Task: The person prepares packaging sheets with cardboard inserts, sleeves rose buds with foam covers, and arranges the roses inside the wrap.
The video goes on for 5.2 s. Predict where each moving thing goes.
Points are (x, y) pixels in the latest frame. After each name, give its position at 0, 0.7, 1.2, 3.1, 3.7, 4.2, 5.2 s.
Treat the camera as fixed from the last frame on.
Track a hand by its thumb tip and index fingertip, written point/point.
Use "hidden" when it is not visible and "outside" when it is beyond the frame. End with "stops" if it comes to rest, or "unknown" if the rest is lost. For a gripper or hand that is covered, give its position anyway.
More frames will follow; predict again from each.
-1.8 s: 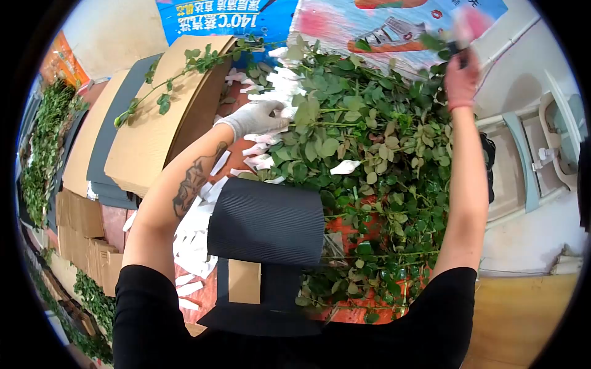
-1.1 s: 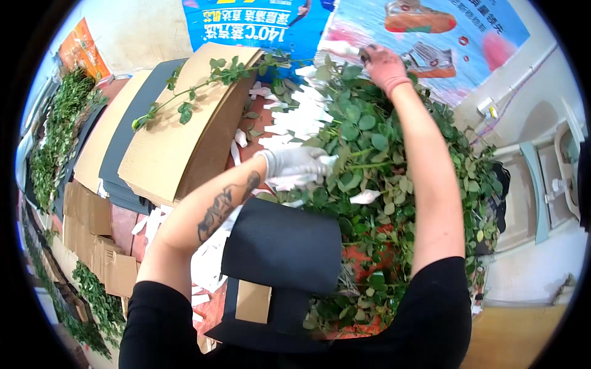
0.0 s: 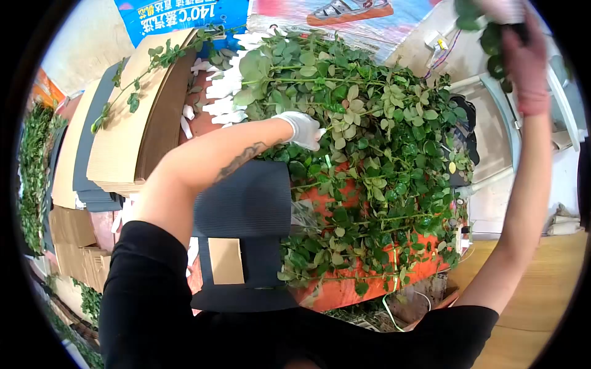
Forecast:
bunch of pink roses: (494, 35) (362, 125) (522, 130) (551, 155) (361, 245) (268, 257) (280, 254)
leafy rose with white sleeved bud: (328, 132) (343, 120) hidden hidden hidden hidden hidden
left hand: (316, 148)/(308, 137) (340, 110)/(341, 112) (277, 63)/(279, 58) (188, 141)/(195, 131) (129, 268)/(139, 245) (165, 270)/(168, 254) (222, 266)/(233, 257)
right hand: (511, 24)/(511, 2) (364, 130)/(365, 106) (563, 137)/(568, 136) unknown

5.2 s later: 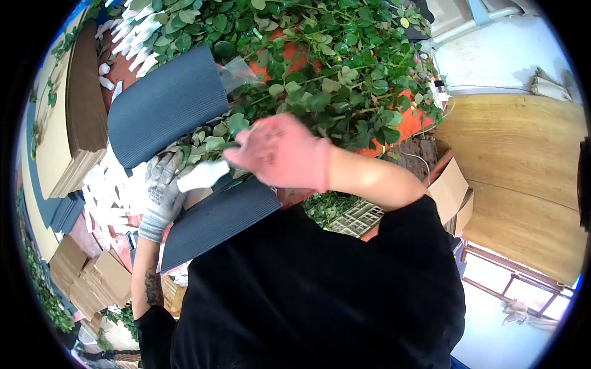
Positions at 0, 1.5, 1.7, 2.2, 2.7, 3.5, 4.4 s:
bunch of pink roses: (231, 134) (224, 136) (223, 139) (235, 149) (238, 146) (215, 144) (224, 141)
left hand: (182, 186)/(188, 168) (173, 206)/(173, 196) (156, 189)/(156, 175) (181, 186)/(184, 167) (181, 185)/(184, 171) (174, 207)/(170, 201) (146, 219)/(146, 210)
right hand: (251, 157)/(245, 155) (207, 170)/(200, 167) (210, 175)/(211, 172) (269, 127)/(253, 113) (280, 129)/(269, 120) (209, 183)/(199, 175) (208, 183)/(198, 180)

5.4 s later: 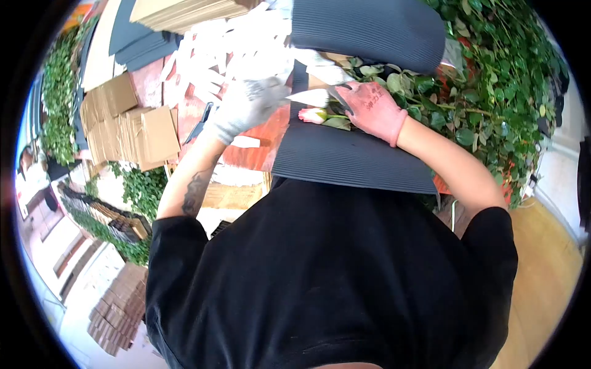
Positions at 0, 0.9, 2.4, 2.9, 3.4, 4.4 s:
bunch of pink roses: (402, 97) (394, 93) (410, 102) (402, 104) (403, 101) (404, 110)
left hand: (275, 101)/(283, 89) (303, 105)/(320, 100) (240, 80)/(249, 66) (320, 118)/(326, 96) (319, 117)/(324, 99) (324, 116)/(331, 95)
right hand: (351, 102)/(340, 90) (349, 125)/(345, 107) (352, 89)/(341, 72) (354, 77)/(351, 65) (358, 71)/(342, 59) (353, 76)/(335, 57)

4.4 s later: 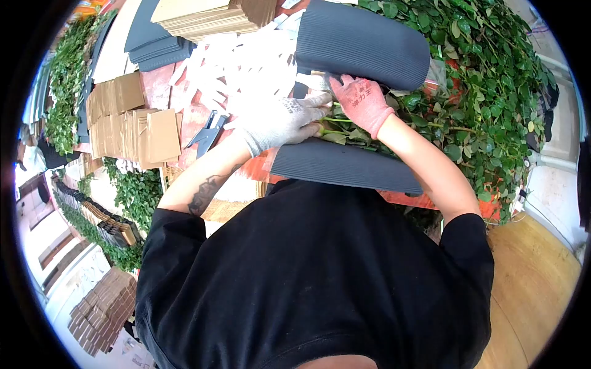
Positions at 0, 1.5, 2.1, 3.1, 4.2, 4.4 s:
bunch of pink roses: (392, 125) (385, 133) (392, 133) (402, 131) (419, 131) (423, 130)
leafy rose with white sleeved bud: (325, 84) (386, 81) (480, 118) (496, 96) hidden hidden
left hand: (320, 127)/(327, 109) (323, 136)/(330, 113) (324, 134)/(337, 105) (328, 131)/(346, 110) stops
right hand: (348, 94)/(333, 76) (390, 99)/(398, 84) (468, 124)/(475, 117) (492, 97)/(498, 103) unknown

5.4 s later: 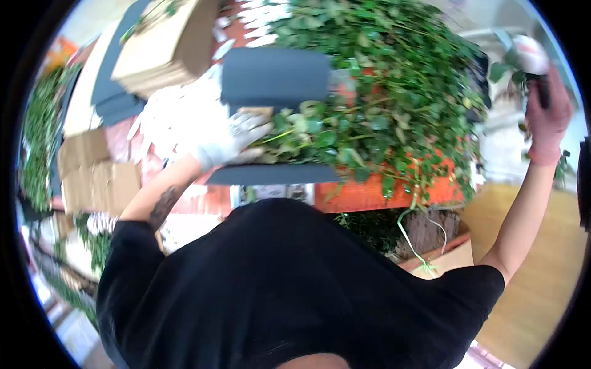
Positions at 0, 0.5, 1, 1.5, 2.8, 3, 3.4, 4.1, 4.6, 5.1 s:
bunch of pink roses: (319, 134) (306, 129) (306, 129) (314, 128) (302, 131) (305, 128) (312, 132) (323, 131) (318, 133) (298, 124)
leafy rose with white sleeved bud: (522, 66) (483, 42) (467, 26) hidden hidden hidden hidden hidden hidden hidden
left hand: (259, 149)/(268, 125) (221, 134)/(225, 116) (216, 126)/(220, 112) (249, 144)/(258, 126) (243, 141)/(247, 130) (251, 148)/(255, 140) (255, 152)/(258, 143) (261, 147)/(271, 120) (263, 147)/(272, 120) (247, 154)/(252, 147)
right hand: (533, 85)/(531, 57) (486, 55)/(489, 41) unknown

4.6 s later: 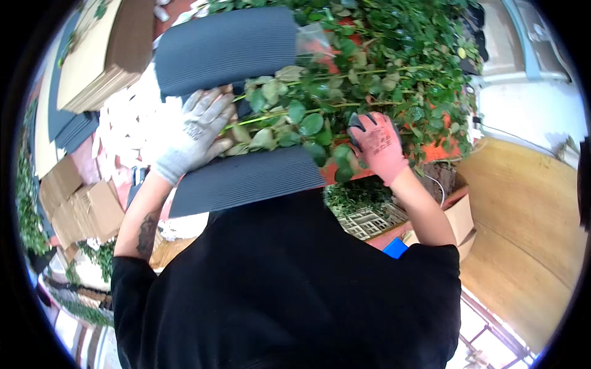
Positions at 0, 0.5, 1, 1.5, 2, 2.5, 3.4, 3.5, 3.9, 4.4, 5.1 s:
bunch of pink roses: (291, 111) (265, 110) (261, 106) (266, 107) (272, 109) (280, 112) (291, 108) (275, 113) (288, 109) (289, 115) (273, 120)
leafy rose with white sleeved bud: hidden hidden hidden hidden hidden hidden hidden hidden outside outside (230, 62)
left hand: (228, 141)/(232, 105) (209, 160)/(213, 149) (206, 165)/(212, 160) (211, 161)/(217, 153) (209, 161)/(216, 154) (203, 160)/(215, 146) (217, 140)/(220, 116) (215, 144)/(217, 119) (217, 142)/(217, 116) (218, 146)/(216, 119) (213, 149)/(215, 128)
right hand: (360, 140)/(357, 131) (251, 125)/(243, 107) (240, 133)/(234, 124) (235, 116)/(231, 100) (239, 120)/(232, 108) (237, 121)/(233, 105) (250, 129)/(240, 110) (284, 95)/(270, 62) outside outside (276, 63)/(240, 53)

